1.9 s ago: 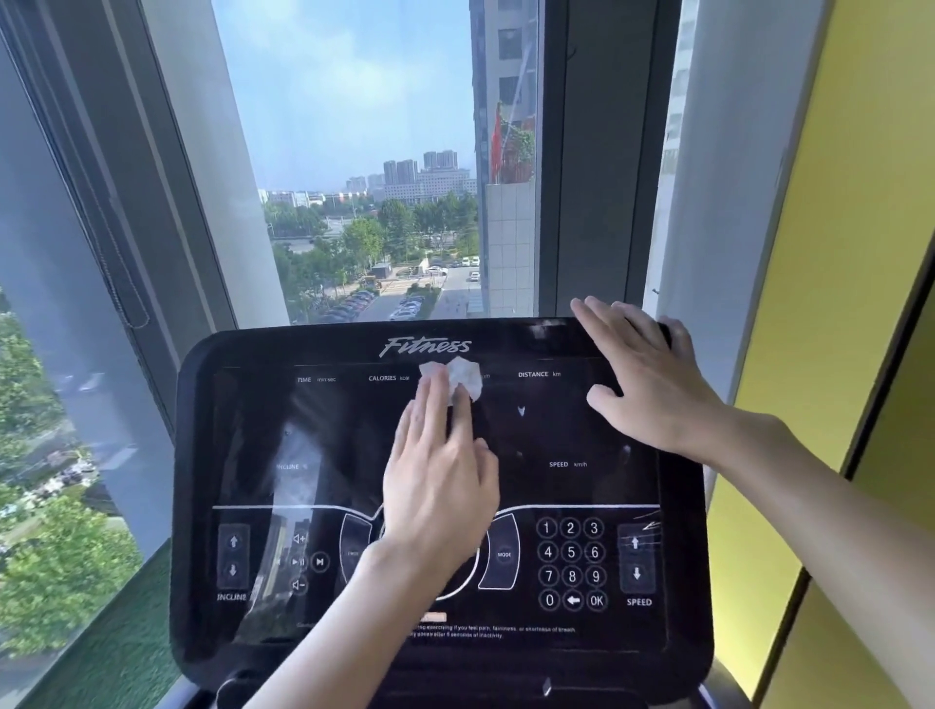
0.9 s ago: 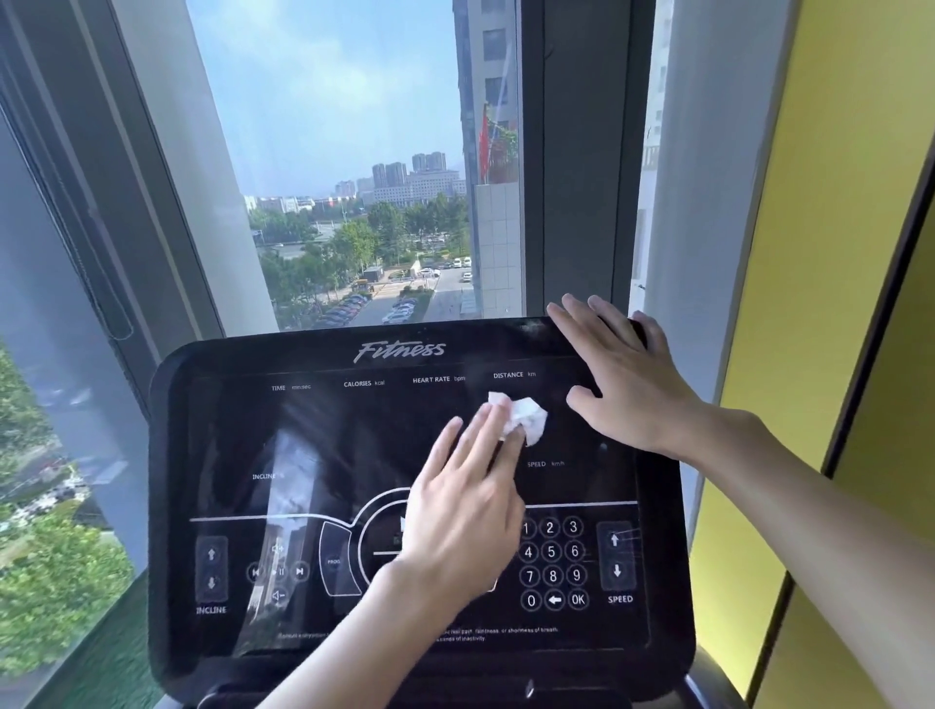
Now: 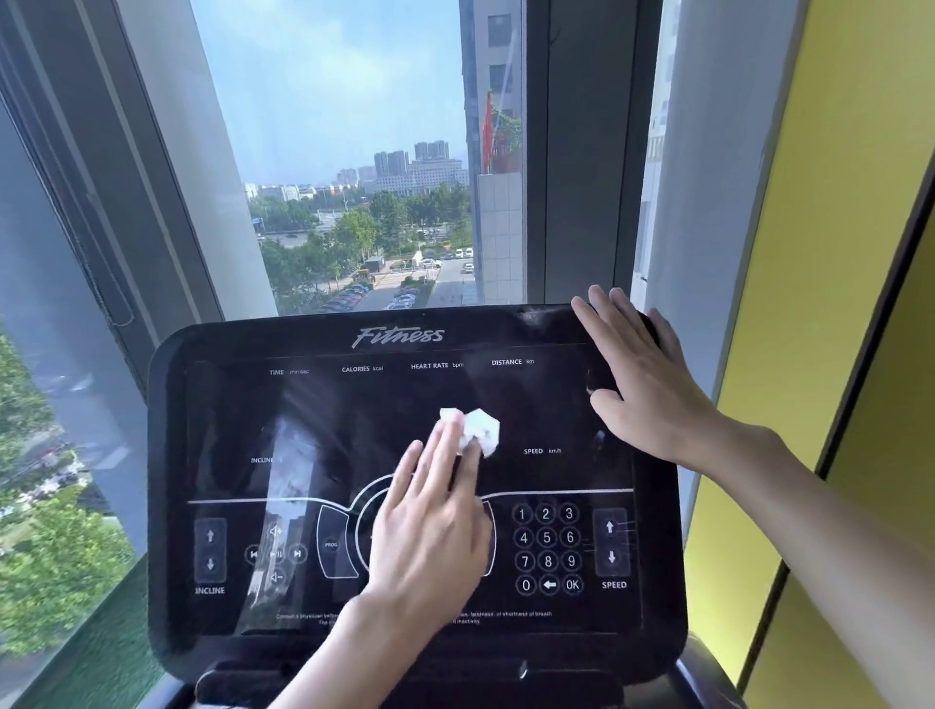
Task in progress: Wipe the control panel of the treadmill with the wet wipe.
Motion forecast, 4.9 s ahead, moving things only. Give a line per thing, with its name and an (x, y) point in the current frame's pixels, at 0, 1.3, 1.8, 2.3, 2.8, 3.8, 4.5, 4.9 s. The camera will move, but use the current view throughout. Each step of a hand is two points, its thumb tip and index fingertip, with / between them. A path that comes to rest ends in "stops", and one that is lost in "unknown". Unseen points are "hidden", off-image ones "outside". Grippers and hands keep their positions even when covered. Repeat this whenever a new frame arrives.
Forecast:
crumpled white wet wipe: (473, 431) (561, 426) (548, 422) (596, 380) (623, 398) (579, 420) (578, 465) (584, 481)
left hand: (471, 501)/(463, 444) (549, 495)/(543, 431) (552, 491)/(532, 427) (591, 437)/(580, 371) (613, 463)/(609, 395) (562, 480)/(564, 420) (584, 442)/(590, 457) (538, 463)/(532, 470)
right hand: (605, 384)/(577, 295) (606, 389)/(591, 300) (624, 394)/(599, 297) (635, 396)/(608, 299) (637, 388)/(612, 299) (658, 426)/(619, 343) (602, 460)/(591, 457) (635, 473)/(607, 454)

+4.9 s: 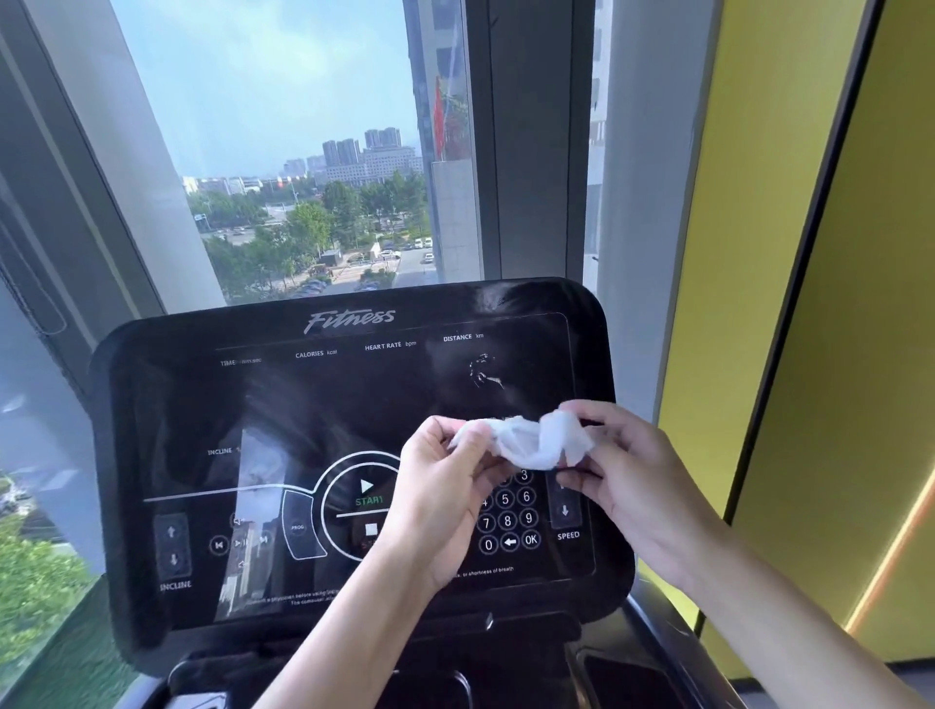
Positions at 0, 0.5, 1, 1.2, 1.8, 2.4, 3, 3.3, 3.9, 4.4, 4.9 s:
crumpled white wet wipe: (532, 440) (523, 462) (530, 444) (520, 455) (554, 359) (520, 338) (532, 335) (472, 396) (390, 365) (469, 372) (296, 372)
left hand: (489, 427)/(483, 434) (461, 442)/(470, 418) (530, 443)/(529, 437) (514, 447)/(517, 452) (474, 312)/(490, 265) (447, 308)/(455, 264) (386, 327)/(402, 271) (373, 329)/(385, 274) (291, 349)/(309, 292) (228, 351)/(237, 292) (227, 351)/(239, 293)
right hand: (577, 429)/(552, 414) (552, 460)/(535, 439) (542, 444)/(544, 439) (531, 455)/(537, 427) (561, 397)/(558, 366) (474, 392)/(525, 347) (495, 385)/(536, 339) (452, 464)/(479, 403) (359, 432)/(396, 371) (414, 413)/(478, 377) (276, 446)/(307, 379)

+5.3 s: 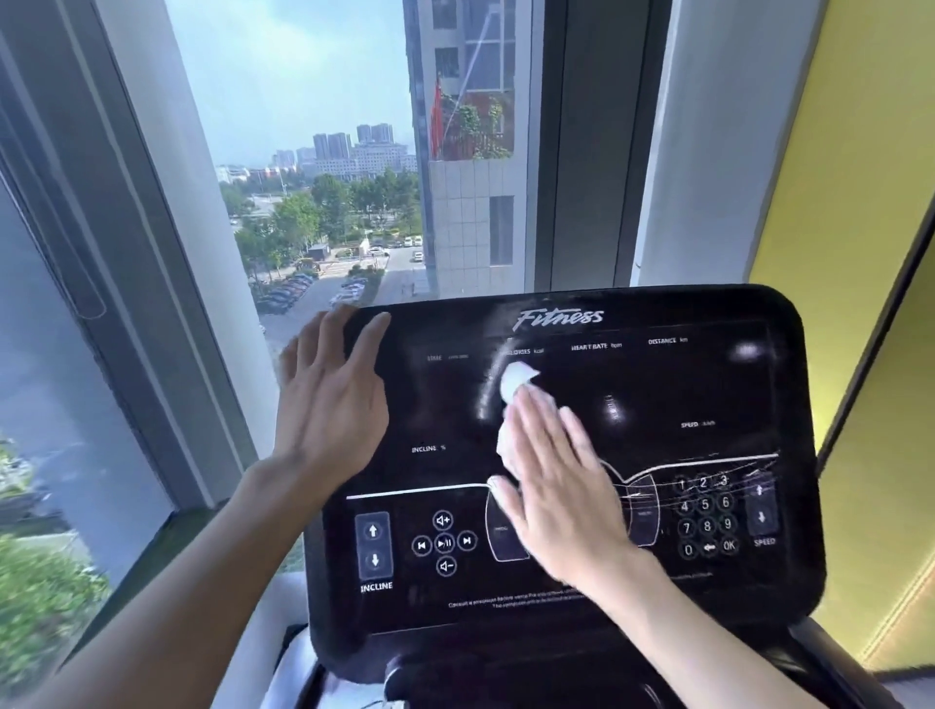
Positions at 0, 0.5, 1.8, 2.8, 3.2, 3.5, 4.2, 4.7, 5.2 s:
crumpled white wet wipe: (516, 395) (434, 369) (432, 419) (289, 616) (297, 603) (296, 601) (292, 305) (383, 274) (646, 264)
left hand: (363, 375)/(377, 317) (294, 408)/(327, 354) (274, 501)/(318, 447) (263, 559)/(287, 509) (263, 535)/(288, 512) (254, 523)/(280, 503) (283, 387)/(297, 358) (374, 324)/(378, 280) (577, 314)/(576, 275)
right hand: (499, 470)/(524, 404) (400, 441)/(437, 377) (440, 498)/(442, 424) (328, 624)/(308, 608) (345, 597)/(313, 583) (355, 613)/(319, 589) (330, 374)/(303, 323) (411, 357)/(391, 302) (648, 341)/(645, 272)

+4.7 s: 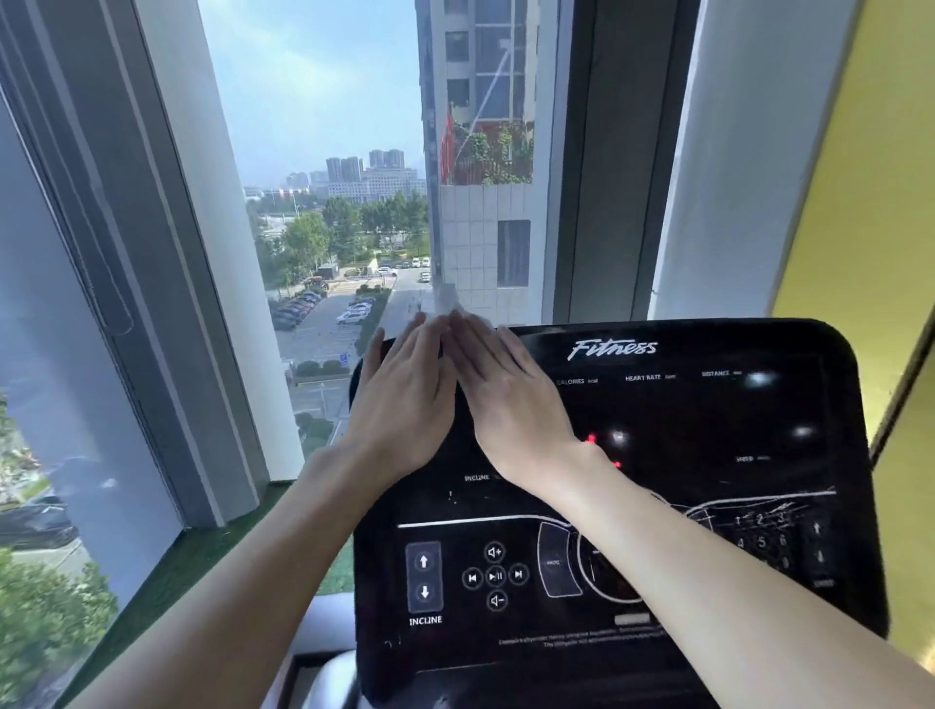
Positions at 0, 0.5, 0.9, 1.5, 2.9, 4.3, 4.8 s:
crumpled white wet wipe: (447, 301) (704, 296) (766, 305) (858, 426) (814, 463) (438, 479) (416, 485)
left hand: (441, 350)/(443, 307) (640, 345)/(635, 305) (727, 342)/(719, 300) (846, 379)/(865, 341) (738, 508)/(741, 510) (391, 433)/(422, 364) (349, 491)/(375, 417)
right hand: (474, 384)/(452, 328) (704, 372)/(703, 304) (785, 380)/(764, 321) (854, 506)/(868, 424) (830, 474)/(826, 447) (461, 488)/(437, 478) (417, 497)/(410, 509)

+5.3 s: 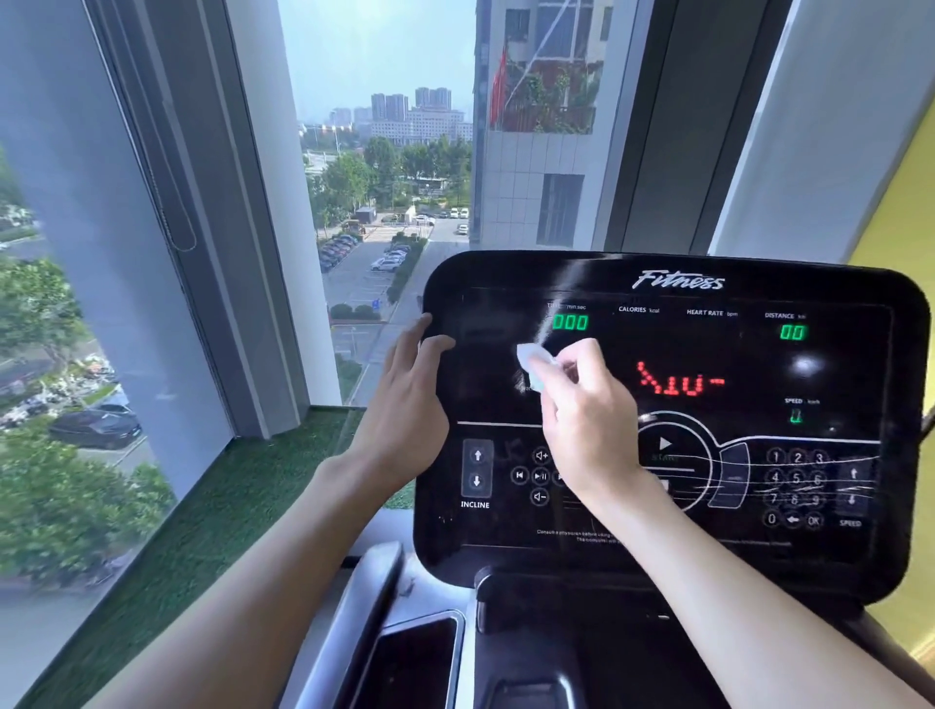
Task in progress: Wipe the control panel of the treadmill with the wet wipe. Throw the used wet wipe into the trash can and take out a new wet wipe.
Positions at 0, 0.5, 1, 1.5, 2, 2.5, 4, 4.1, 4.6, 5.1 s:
crumpled white wet wipe: (535, 363) (565, 331) (579, 340) (585, 336) (497, 401) (420, 503) hidden hidden hidden hidden
left hand: (409, 397)/(450, 338) (415, 396)/(456, 339) (432, 381)/(468, 326) (414, 390)/(450, 330) (409, 409)/(431, 380) (385, 558)/(389, 488) unknown
right hand: (548, 380)/(539, 363) (578, 342)/(568, 333) (588, 360)/(578, 342) (599, 342)/(576, 325) (508, 398)/(487, 393) (450, 508)/(441, 527) unknown

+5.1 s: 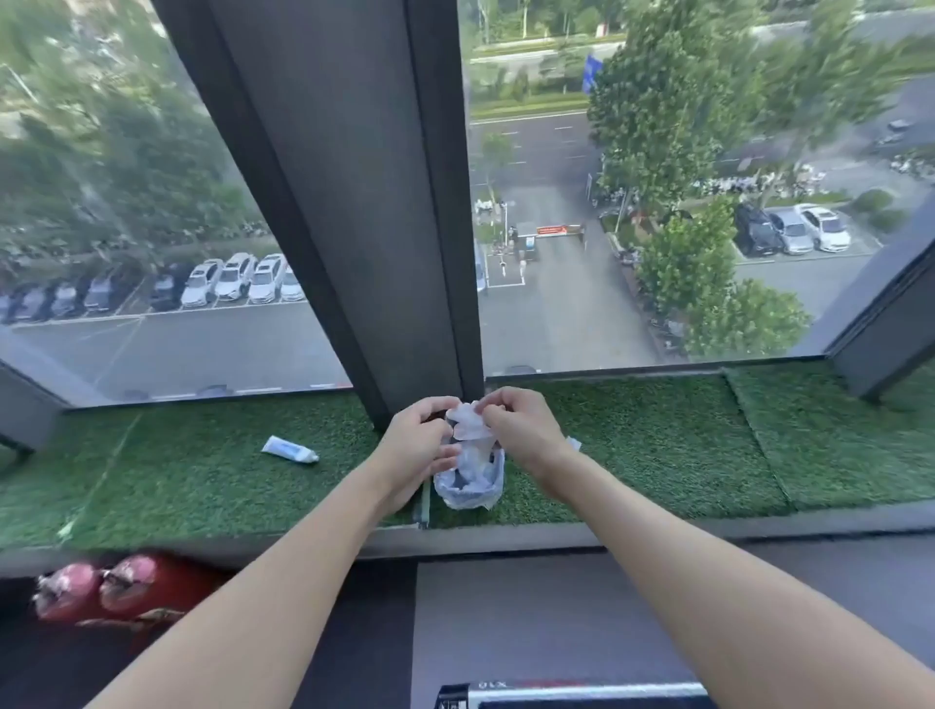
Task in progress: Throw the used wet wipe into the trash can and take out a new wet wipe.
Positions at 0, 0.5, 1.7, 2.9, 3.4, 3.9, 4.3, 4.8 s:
crumpled white wet wipe: (467, 425) (537, 449) (514, 451) stops
fresh white wet wipe: hidden hidden hidden hidden hidden (390, 453) (390, 446) (409, 493)
left hand: (444, 432)/(459, 408) (522, 453)/(533, 444) (401, 475)/(398, 455) (382, 456)/(386, 456) (390, 469)/(388, 460) stops
right hand: (493, 415)/(474, 416) (535, 457)/(534, 449) (409, 466)/(404, 463) (393, 454)/(395, 465) (394, 469)/(397, 459) (400, 440)/(397, 447) (406, 425)/(402, 431) (396, 459)/(399, 451)

